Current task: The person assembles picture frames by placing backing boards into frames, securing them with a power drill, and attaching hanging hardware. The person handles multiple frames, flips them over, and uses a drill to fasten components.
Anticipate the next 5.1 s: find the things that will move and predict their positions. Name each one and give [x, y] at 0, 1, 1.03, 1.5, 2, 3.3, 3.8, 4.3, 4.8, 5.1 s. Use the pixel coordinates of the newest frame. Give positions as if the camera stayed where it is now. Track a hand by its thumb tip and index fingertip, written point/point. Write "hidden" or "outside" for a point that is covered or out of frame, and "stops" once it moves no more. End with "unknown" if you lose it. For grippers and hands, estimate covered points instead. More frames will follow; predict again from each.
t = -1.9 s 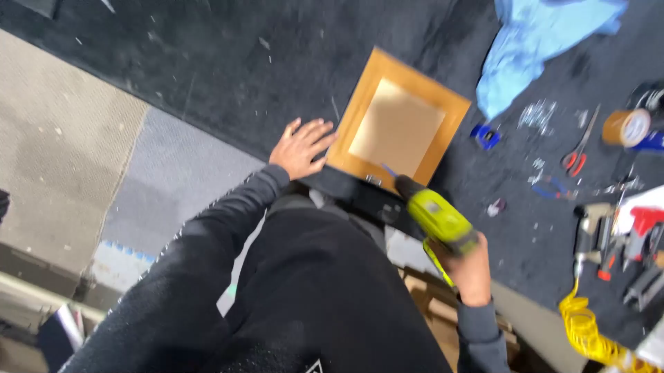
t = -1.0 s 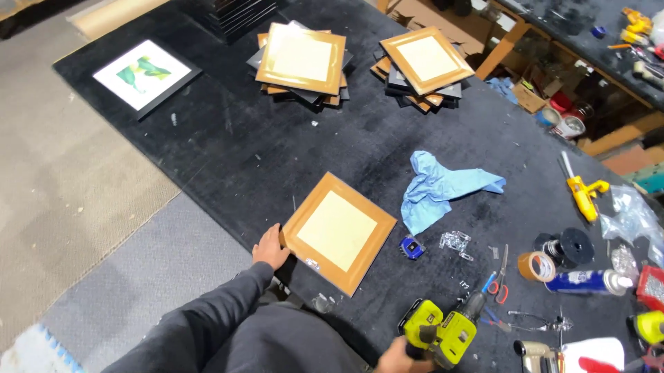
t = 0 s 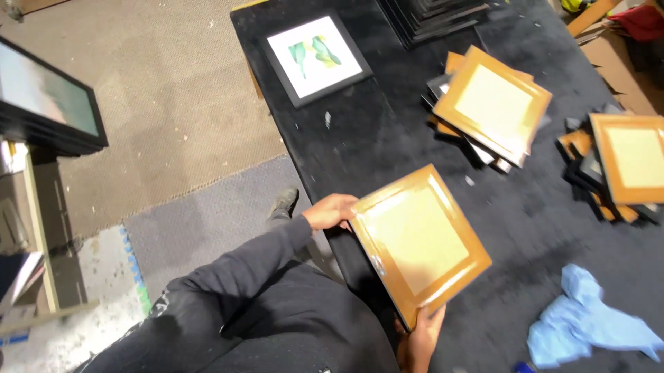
square picture frame with brown taped backing: [419, 242] [318, 49] [318, 49] [320, 53] [313, 51] stops
square picture frame with brown taped backing and leaf print: [493, 104] [493, 104] [493, 104] [493, 104] [494, 98] [455, 205] [538, 299] [521, 306] [522, 291] [524, 285]
left hand: [357, 215]/[364, 210] [266, 36]/[268, 28] [266, 36]/[268, 28] [266, 28]/[269, 20] [253, 5]/[265, 11] [413, 140]/[423, 149] [406, 295]/[401, 303] [356, 247]/[355, 254] [394, 243]/[393, 249] [405, 251]/[402, 258]
right hand: [426, 300]/[438, 292] [306, 82]/[330, 87] [306, 85]/[330, 89] [308, 97]/[333, 97] [452, 125]/[444, 140] [550, 335]/[566, 347] [565, 328]/[564, 334] [562, 314]/[575, 330] [560, 297]/[563, 298] [545, 265]/[568, 278]

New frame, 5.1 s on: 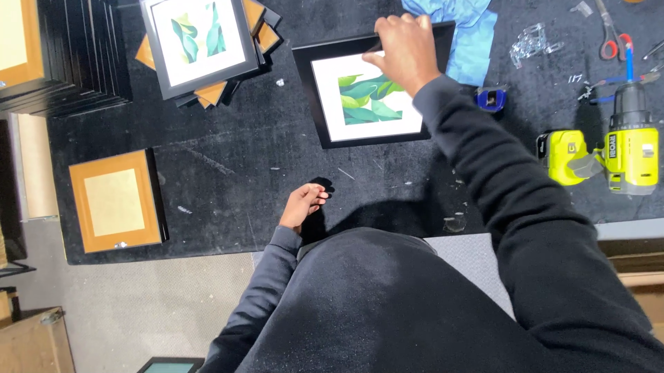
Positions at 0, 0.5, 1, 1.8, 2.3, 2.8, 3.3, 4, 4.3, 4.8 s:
square picture frame with brown taped backing and leaf print: [372, 91] [366, 133] [385, 131] stops
blue tape measure: [491, 98] [491, 98] [483, 93] [385, 205] [350, 226] [335, 213] [335, 217] [336, 217] [340, 229] [381, 229]
left hand: [317, 187]/[325, 190] [292, 202]/[310, 204] [327, 201]/[334, 203] [405, 211]/[406, 165] [363, 217]/[365, 220] [351, 196]/[348, 205] [351, 201]/[350, 209] [351, 200]/[351, 208] [351, 215]/[353, 224] [386, 229]/[383, 239]
right hand: [361, 56]/[382, 35] [380, 173]/[374, 162] [483, 101]/[492, 76] [373, 224]/[373, 191] [371, 211]/[372, 197] [387, 177]/[393, 173] [402, 177]/[409, 177] [401, 181]/[406, 179] [407, 199]/[410, 197] [450, 214]/[447, 209]

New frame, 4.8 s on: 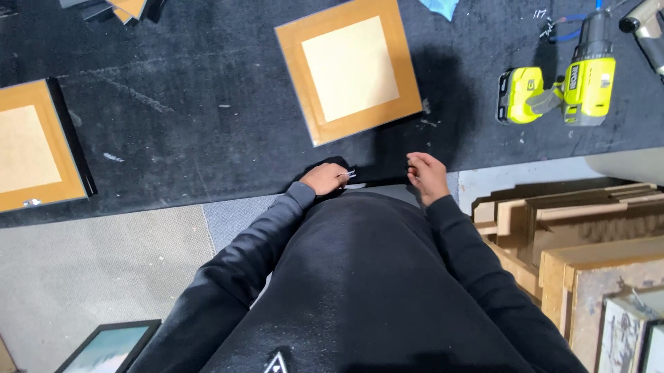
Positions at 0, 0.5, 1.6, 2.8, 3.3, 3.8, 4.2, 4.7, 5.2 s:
blue tape measure: [342, 177] hidden [452, 50] stops
small metal picture hanger: hidden hidden hidden [479, 100] [419, 113] [387, 123] [396, 116] [367, 105] [368, 123]
left hand: [348, 176]/[345, 187] [465, 132]/[448, 146] [451, 76]/[454, 65] [483, 110]/[482, 98] [415, 121]/[417, 105] [386, 125]/[387, 109] [386, 115]/[387, 96] [365, 110]/[358, 110] [365, 124]/[361, 120]
right hand: [411, 159]/[408, 155] [507, 183]/[498, 182] outside [483, 97]/[479, 84] [421, 107]/[418, 93] [394, 130]/[384, 104] [397, 120]/[392, 95] [369, 103]/[367, 96] [372, 123]/[368, 115]

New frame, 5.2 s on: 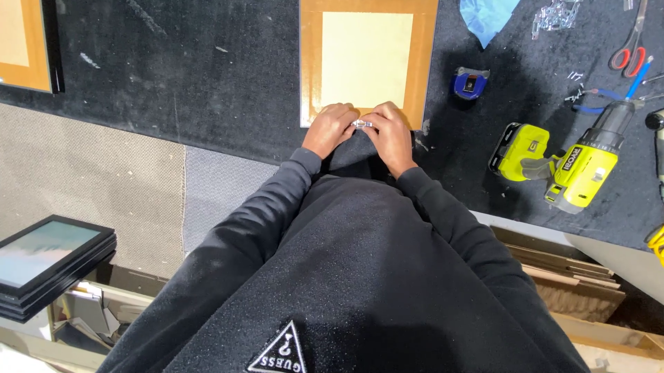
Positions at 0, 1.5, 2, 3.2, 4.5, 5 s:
lime green cordless drill: [569, 169] [569, 169] [568, 163] [546, 170] [500, 199] [447, 210]
small silver screws: hidden hidden hidden [572, 70] [426, 138] [364, 139]
left hand: [358, 125]/[357, 118] [354, 136]/[359, 135] [552, 83]/[564, 73] [576, 74]/[576, 68] [422, 137]/[427, 132] [364, 138]/[372, 135]
right hand: [364, 127]/[362, 117] [487, 204]/[505, 206] [518, 155]/[538, 154] [508, 169]/[515, 156] [466, 213]/[476, 197] [431, 218]/[451, 201]

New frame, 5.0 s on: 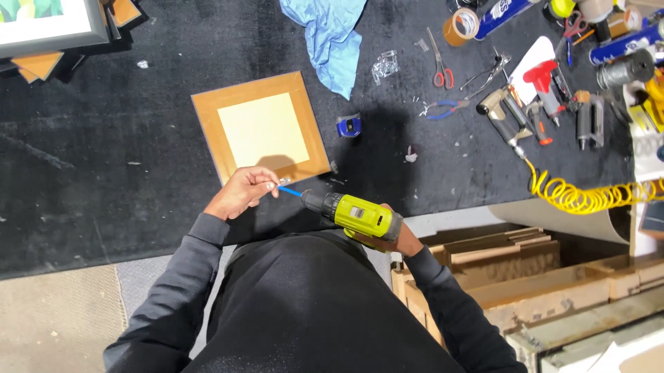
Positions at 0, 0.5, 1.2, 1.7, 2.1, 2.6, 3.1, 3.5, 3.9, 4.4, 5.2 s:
lime green cordless drill: [360, 216] [326, 208] [309, 188] [304, 186] [300, 185] [300, 189] [300, 180] [301, 181] [306, 182] stops
left hand: [275, 186]/[280, 181] [272, 172]/[276, 171] [271, 184]/[293, 173] [272, 184]/[294, 172] [273, 179]/[294, 169] [279, 175]/[275, 169] [279, 178]/[277, 170] [281, 180]/[277, 172] [281, 180]/[280, 175] [281, 181]/[279, 179] [284, 185]/[279, 176]
right hand: [358, 230]/[366, 211] [313, 229]/[329, 212] [296, 199]/[314, 193] [293, 200]/[311, 192] [286, 197]/[306, 189] [292, 204]/[312, 196] [290, 198]/[311, 187] [290, 196]/[314, 188] [296, 196]/[318, 187] stops

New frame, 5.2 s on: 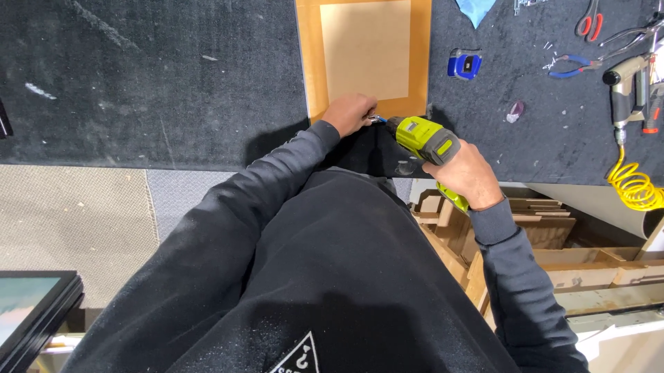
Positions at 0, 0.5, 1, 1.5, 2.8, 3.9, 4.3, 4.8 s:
lime green cordless drill: [425, 141] [423, 145] [425, 158] [431, 166] [431, 169] [411, 146] [410, 143] [404, 141]
left hand: [370, 125]/[368, 114] [351, 95]/[357, 99] [293, 119]/[290, 131] [317, 104]/[329, 95] [337, 101]/[348, 98] [345, 119]/[367, 117] [344, 119]/[367, 117] [346, 113]/[362, 115]
right hand: [418, 160]/[434, 145] [415, 166]/[432, 153] [410, 179]/[419, 164] [407, 190]/[420, 170] [408, 196]/[413, 181] [399, 164]/[421, 160] stops

